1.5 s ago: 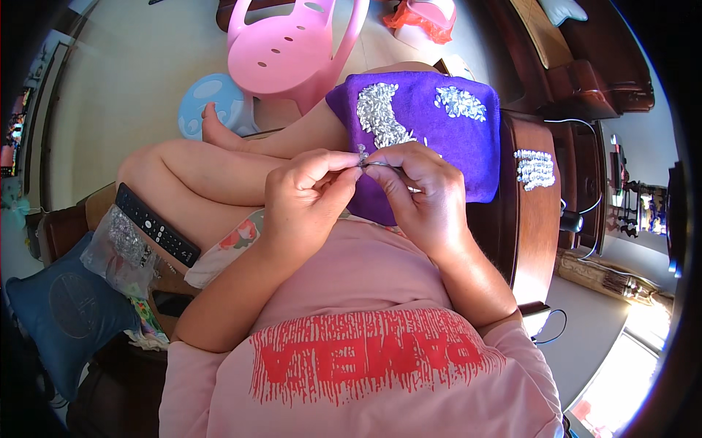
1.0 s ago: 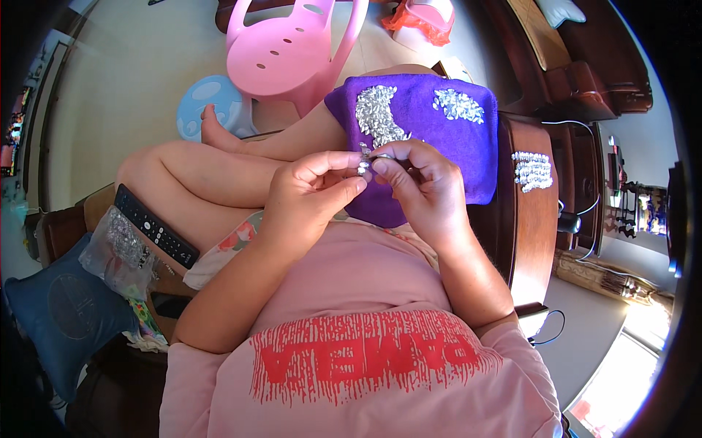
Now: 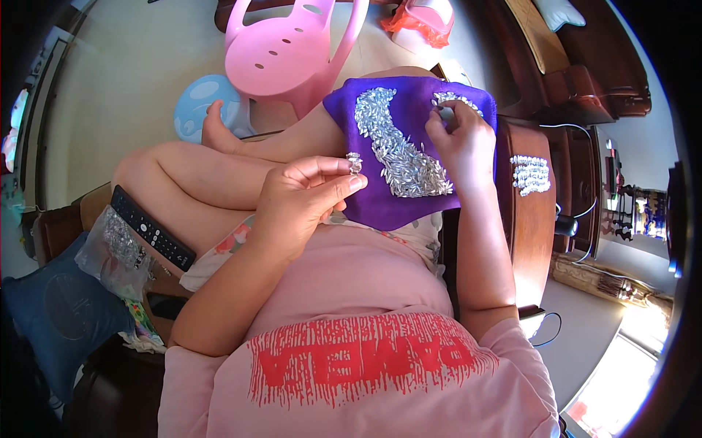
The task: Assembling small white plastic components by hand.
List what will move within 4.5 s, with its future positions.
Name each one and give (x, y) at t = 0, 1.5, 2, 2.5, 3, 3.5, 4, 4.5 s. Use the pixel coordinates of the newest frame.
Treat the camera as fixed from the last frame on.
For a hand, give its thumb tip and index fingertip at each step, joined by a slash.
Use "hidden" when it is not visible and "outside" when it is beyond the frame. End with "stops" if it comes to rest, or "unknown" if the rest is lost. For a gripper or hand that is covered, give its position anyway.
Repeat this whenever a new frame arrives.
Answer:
silver rhinestone jewelry strip: (354, 163) (355, 162) (355, 158) (354, 161) (353, 176) stops
small flat metal tool: (443, 111) (402, 168) (372, 170) (373, 170) (375, 175) (375, 173) (375, 178) (381, 177)
left hand: (352, 180)/(353, 169) (349, 178)/(354, 166) (346, 177)/(349, 165) (347, 174)/(349, 167) (349, 177)/(354, 177) (350, 174)/(355, 176) (348, 174)/(350, 183) (353, 176)/(357, 181)
right hand: (434, 116)/(443, 111) (370, 173)/(384, 144) (369, 181)/(365, 169) (366, 180)/(365, 169) (371, 182)/(369, 172) stops

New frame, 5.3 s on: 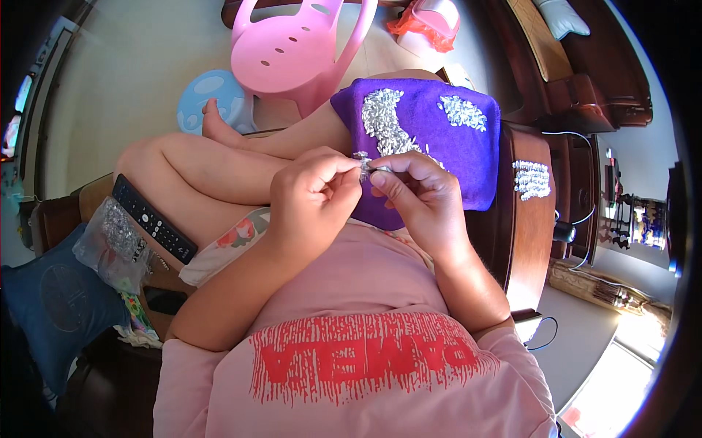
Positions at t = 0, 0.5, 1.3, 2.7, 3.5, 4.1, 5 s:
small flat metal tool: (381, 169) (379, 170) (381, 174) (393, 165) (431, 115) (419, 109) (425, 162)
left hand: (357, 173)/(356, 169) (350, 173)/(354, 165) (357, 172)/(358, 173) (372, 185)/(375, 170) (355, 165)/(359, 168) (350, 162)/(355, 163) (369, 176)/(368, 168)
right hand: (377, 179)/(375, 168) (374, 180)/(374, 170) (383, 179)/(379, 168) (389, 174)/(387, 165) (426, 123)/(429, 115) (414, 115)/(418, 110) (389, 170)/(389, 160)

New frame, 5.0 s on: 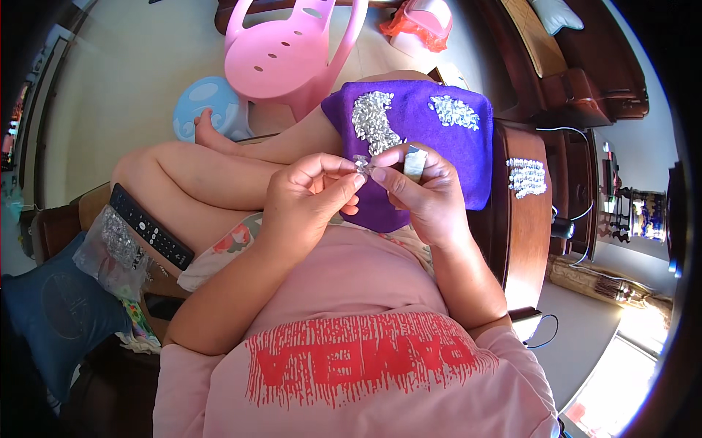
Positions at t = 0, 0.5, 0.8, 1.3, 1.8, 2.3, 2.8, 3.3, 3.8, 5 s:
small flat metal tool: (415, 163) (411, 164) (413, 162) (413, 165) (378, 173) (368, 170) (370, 170) (374, 173) (372, 169) (374, 175)
left hand: (358, 180)/(357, 172) (354, 179)/(351, 176) (354, 187)/(355, 177) (357, 186)/(358, 173) (347, 172)/(348, 168) (346, 173)/(346, 170) (347, 173)/(346, 176) (351, 172)/(351, 176) (349, 174)/(351, 171) (342, 178)/(344, 178)
right hand: (378, 173)/(377, 162) (373, 173)/(379, 149) (372, 170)/(380, 147) (371, 174)/(382, 144) (375, 181)/(372, 174) (362, 180)/(358, 173) (364, 180)/(362, 171) (370, 182)/(367, 171) stops

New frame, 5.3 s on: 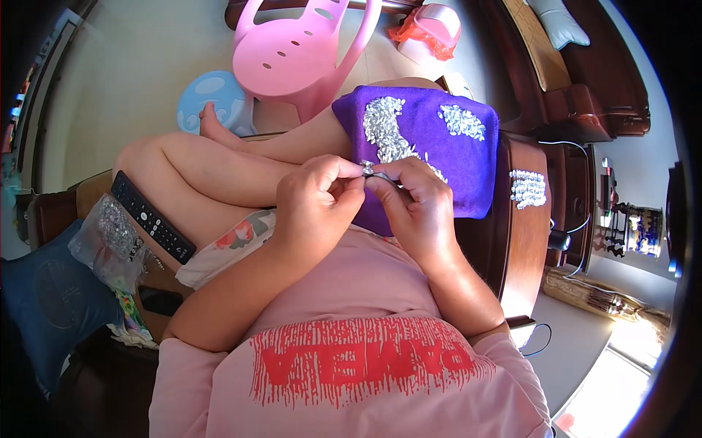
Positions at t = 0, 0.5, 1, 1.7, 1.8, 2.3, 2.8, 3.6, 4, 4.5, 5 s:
small flat metal tool: (384, 177) (387, 179) (388, 177) (389, 178) (389, 179) (418, 157) (448, 115) (408, 175) (409, 177) (413, 182) (416, 193)
left hand: (352, 181)/(355, 178) (359, 179)/(362, 171) (358, 178)/(361, 166) (359, 182)/(365, 168) (359, 182)/(366, 170) (354, 178)/(353, 174) (357, 177)/(363, 184) (361, 182)/(364, 171) (362, 186)/(365, 173) (364, 182)/(365, 170) (367, 179)/(372, 175)
right hand: (377, 182)/(378, 174) (381, 181)/(380, 172) (383, 180)/(380, 169) (384, 182)/(383, 172) (384, 181)/(383, 172) (407, 165)/(408, 156) (442, 118)/(449, 116) (379, 181)/(377, 175) (378, 179)/(379, 177) (380, 177)/(380, 173) (384, 181)/(392, 177)

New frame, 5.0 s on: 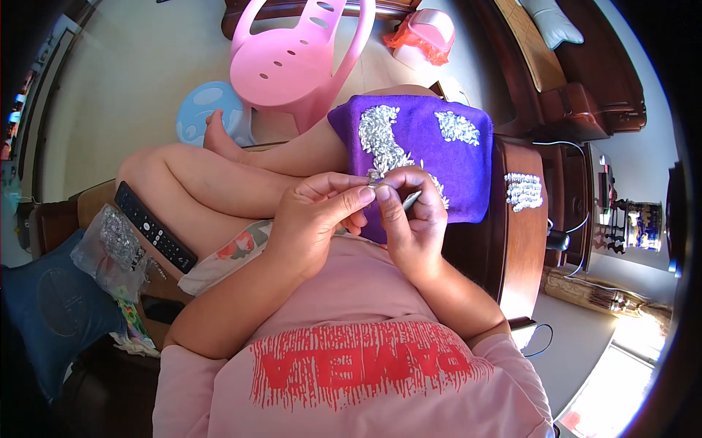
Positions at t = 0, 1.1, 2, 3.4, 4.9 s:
silver rhinestone jewelry strip: (374, 180) (373, 184) (368, 185) (367, 193) (365, 194)
small flat metal tool: (410, 200) (411, 189) (381, 193) (387, 197) (383, 199)
left hand: (362, 189)/(368, 185) (361, 203)/(365, 191) (355, 195)/(360, 189) (358, 188)/(363, 192) (359, 189)/(362, 196)
right hand: (379, 190)/(387, 186) (400, 198)/(400, 188) (375, 202)/(371, 191) (381, 207)/(383, 193) (380, 204)/(379, 195)

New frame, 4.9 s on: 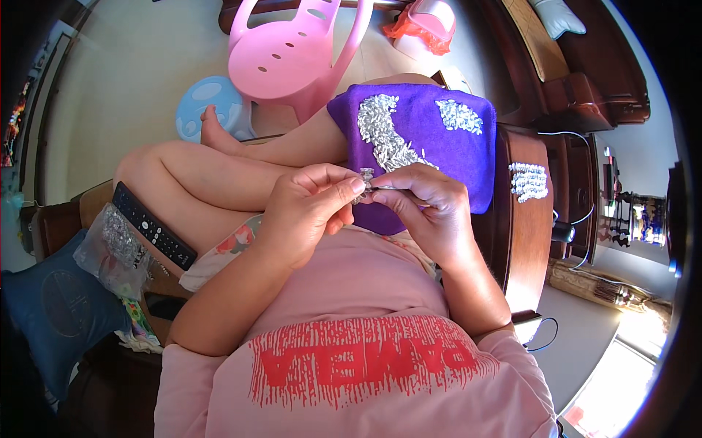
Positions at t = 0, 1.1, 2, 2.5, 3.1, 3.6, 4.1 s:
silver rhinestone jewelry strip: (364, 185) (365, 172) (363, 174) (363, 175) (364, 172) (366, 173) (378, 188)
small flat metal tool: (383, 189) (379, 181) (383, 183) (385, 186) (385, 185) (393, 187) (394, 166)
left hand: (358, 180)/(361, 186) (353, 182)/(359, 178) (359, 189)/(363, 175) (361, 193)/(362, 178) (361, 191)/(363, 177) (361, 191)/(365, 172) (364, 194)/(372, 182)
right hand: (380, 195)/(379, 186) (375, 190)/(372, 182) (381, 191)/(379, 179) (382, 190)/(381, 180) (383, 192)/(381, 180) (385, 188)/(382, 179) (392, 173)/(384, 163)

